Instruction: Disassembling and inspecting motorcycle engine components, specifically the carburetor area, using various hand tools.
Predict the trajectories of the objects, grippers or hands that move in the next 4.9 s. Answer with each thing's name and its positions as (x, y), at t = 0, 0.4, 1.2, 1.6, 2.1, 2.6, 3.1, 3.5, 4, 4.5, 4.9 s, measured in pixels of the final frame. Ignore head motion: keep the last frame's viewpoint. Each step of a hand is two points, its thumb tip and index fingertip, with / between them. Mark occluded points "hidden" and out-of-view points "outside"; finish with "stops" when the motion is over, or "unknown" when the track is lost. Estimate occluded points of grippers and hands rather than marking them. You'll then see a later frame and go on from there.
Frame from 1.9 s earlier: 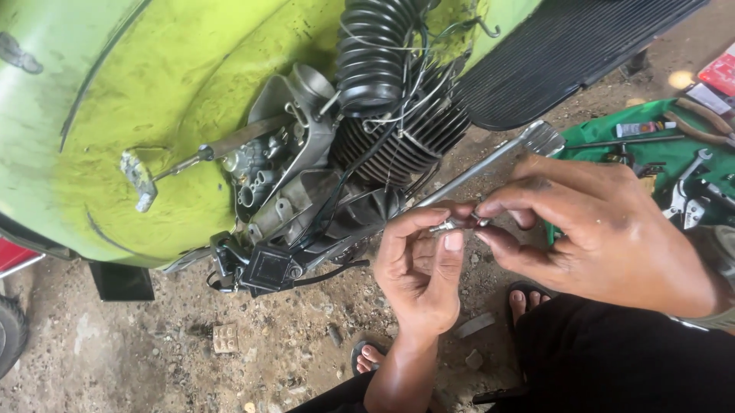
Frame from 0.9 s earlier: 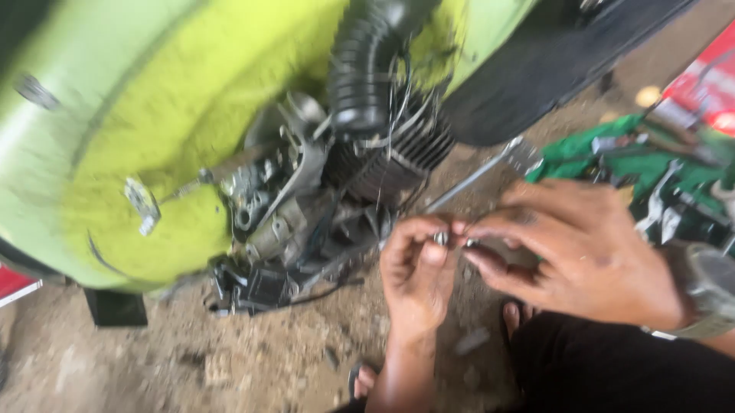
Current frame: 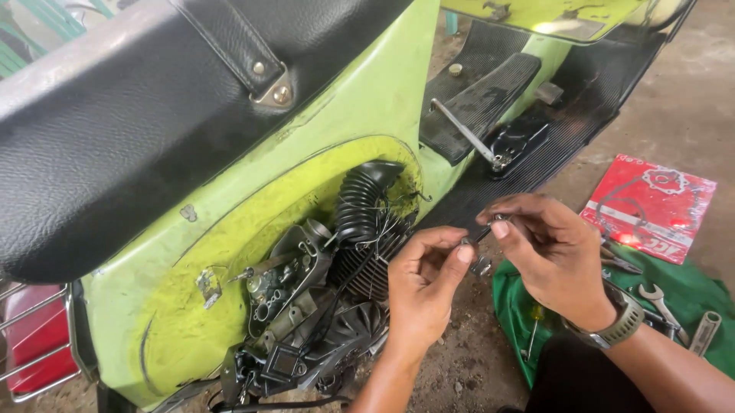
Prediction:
small silver screw: (465, 242) (473, 232) (497, 115) (480, 105) (474, 102) (483, 106) (534, 38) (551, 33) (546, 36) (535, 143) (522, 280)
small dark bolt: (497, 218) (500, 206) (556, 163) (556, 69) (542, 59) (551, 66) (590, 76) (607, 77) (606, 81) (591, 212) (585, 263)
left hand: (471, 256)/(465, 237) (479, 247)/(471, 226) (492, 133)/(490, 120) (479, 121)/(478, 121) (475, 119)/(473, 118) (484, 124)/(481, 122) (534, 56)/(531, 60) (553, 52)/(551, 53) (547, 58)/(545, 57) (533, 161)/(521, 145) (520, 288)/(524, 274)
right hand: (497, 230)/(497, 211) (502, 220)/(502, 199) (568, 173)/(569, 155) (574, 81)/(552, 87) (563, 58)/(548, 61) (574, 69)/(561, 68) (609, 85)/(593, 83) (626, 87)/(609, 86) (624, 91)/(607, 90) (615, 128)/(610, 125) (591, 264)/(588, 257)

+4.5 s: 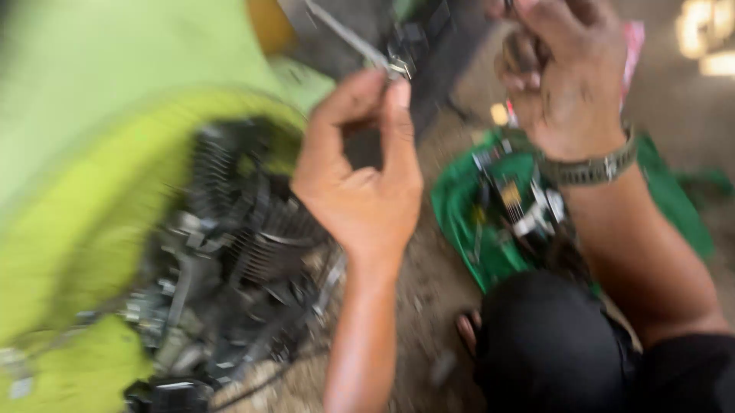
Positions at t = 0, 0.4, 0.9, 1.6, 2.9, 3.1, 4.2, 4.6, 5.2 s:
small silver screw: (397, 72) (468, 216) (457, 225) hidden hidden hidden hidden hidden hidden
small dark bolt: (538, 116) (550, 166) hidden hidden hidden hidden hidden hidden hidden
left hand: (403, 100)/(378, 81) (467, 225)/(470, 208) (458, 233)/(458, 221) (463, 238)/(463, 231) (456, 276)/(456, 265) (435, 277)/(435, 267) (301, 368)/(299, 356) (443, 278)/(451, 259) (474, 221)/(473, 217)
right hand: (527, 7)/(521, 4) (556, 167)/(553, 159) (534, 179)/(533, 177) (500, 209)/(488, 203) (474, 265)/(463, 255) (463, 269)/(452, 255) (348, 332)/(313, 319) (493, 267)/(470, 228) (528, 216)/(516, 198)

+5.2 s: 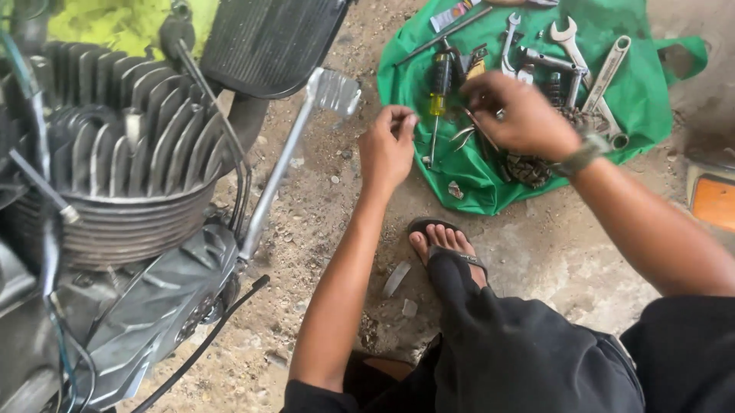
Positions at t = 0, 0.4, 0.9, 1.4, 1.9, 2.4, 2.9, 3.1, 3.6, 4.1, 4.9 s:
left hand: (413, 122)/(412, 116) (418, 121)/(418, 117) (420, 119)/(419, 115) (426, 111)/(429, 104) (422, 111)/(427, 98) (336, 255)/(333, 238) outside outside outside outside outside
right hand: (479, 115)/(467, 89) (448, 118)/(444, 103) (445, 113)/(448, 96) (451, 109)/(451, 93) (454, 94)/(453, 86) (452, 185)/(424, 162) outside outside outside outside outside

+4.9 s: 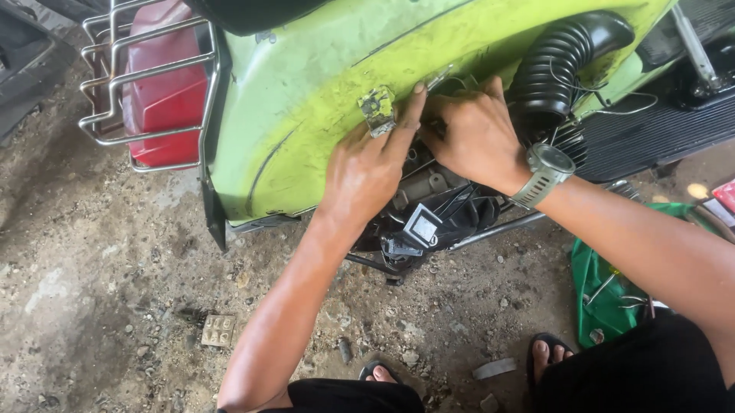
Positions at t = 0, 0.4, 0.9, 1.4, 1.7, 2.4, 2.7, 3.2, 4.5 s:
left hand: (404, 121)/(424, 85) (394, 124)/(426, 90) (404, 122)/(425, 89) (393, 132)/(421, 86) (394, 132)/(419, 89) (389, 134)/(418, 87) (391, 130)/(412, 91) (406, 124)/(405, 92) (526, 206)/(531, 182)
right hand: (424, 128)/(435, 128) (426, 119)/(437, 130) (427, 111)/(430, 133) (435, 120)/(438, 132) (435, 121)/(434, 123) (446, 124)/(441, 134) (465, 106)/(456, 90) (420, 150)/(422, 117) outside

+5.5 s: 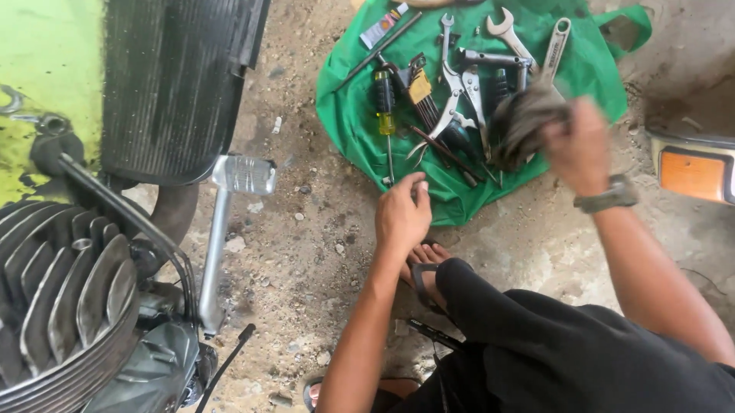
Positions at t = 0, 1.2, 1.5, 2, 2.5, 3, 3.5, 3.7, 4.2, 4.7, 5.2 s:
dirty striped rag: (531, 120) (552, 76) (536, 97) (503, 143) (514, 147) (552, 169) (573, 152) (572, 134) (539, 106) (506, 117) (496, 118)
yellow and black screwdriver: (385, 106) (385, 106) (385, 106) (385, 106) (383, 101) (390, 121) (387, 102) (391, 91) (385, 101) (379, 111) (377, 123)
silver locking pliers: (459, 101) (459, 101) (459, 101) (459, 101) (459, 101) (466, 106) (436, 105) (427, 96) (413, 84) (423, 102) (439, 111)
hex key set in yellow holder: (420, 89) (420, 89) (420, 89) (420, 89) (419, 99) (415, 98) (415, 96) (416, 99) (419, 107) (417, 109) (414, 112)
left hand: (422, 189)/(420, 177) (394, 169)/(396, 156) (385, 167)/(385, 156) (395, 147)/(378, 144) (435, 114)/(426, 109) (463, 120)/(446, 124) (438, 128)/(422, 136) (431, 119)/(420, 132) (423, 107)/(416, 124) (432, 127)/(423, 135) (387, 141)/(369, 128)
right hand: (554, 123)/(562, 117) (566, 79)/(587, 64) (532, 133)/(542, 105) (495, 196)/(511, 176) (502, 182)/(525, 178) (565, 171)/(591, 182) (592, 150)/(616, 161) (593, 135)/(609, 134) (550, 105)/(575, 102) (493, 144)/(512, 123) (475, 145)/(490, 128)

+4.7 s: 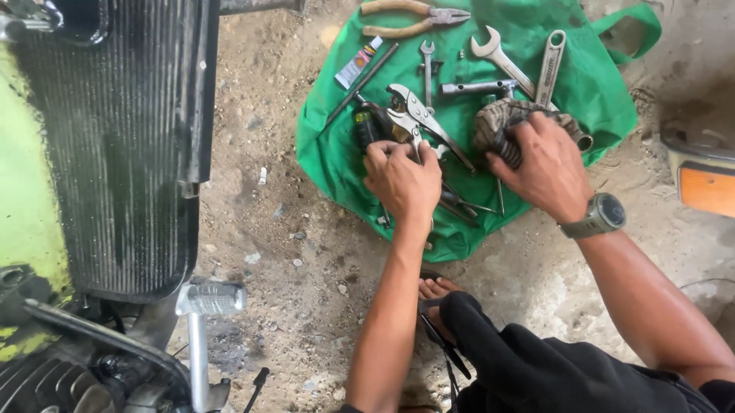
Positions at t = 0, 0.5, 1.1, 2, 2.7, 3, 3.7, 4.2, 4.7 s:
small dark bolt: hidden hidden hidden hidden hidden hidden hidden (374, 283) (354, 366)
dirty striped rag: (511, 124) (499, 127) (502, 131) (541, 148) stops
yellow and black screwdriver: (366, 130) (368, 137) (334, 156) (343, 147) (351, 146) stops
silver locking pliers: (413, 117) (433, 122) (433, 122) (418, 130) (462, 146) (462, 147) (434, 154) (418, 209) (418, 209)
hex key set in yellow holder: (409, 123) (405, 126) (405, 126) (398, 124) (434, 99) (436, 100) (405, 130) (386, 210) (386, 210)
metal banjo fitting: hidden hidden hidden hidden (395, 117) (401, 116) (340, 208) (334, 307) (319, 378)
left hand: (423, 147)/(414, 154) (378, 158)/(359, 145) (349, 171)/(327, 164) (354, 163)/(333, 156) (384, 136)/(378, 123) (391, 119)/(391, 122) (349, 225)/(353, 211) (346, 324)/(348, 305) (323, 386)/(336, 376)
right hand: (494, 159)/(515, 135) (474, 160)/(490, 141) (477, 162)/(494, 142) (392, 140)/(417, 117) (436, 121)/(454, 111) (436, 122)/(456, 111) (406, 151)/(425, 140) (381, 301)/(368, 265) (363, 376)/(353, 365)

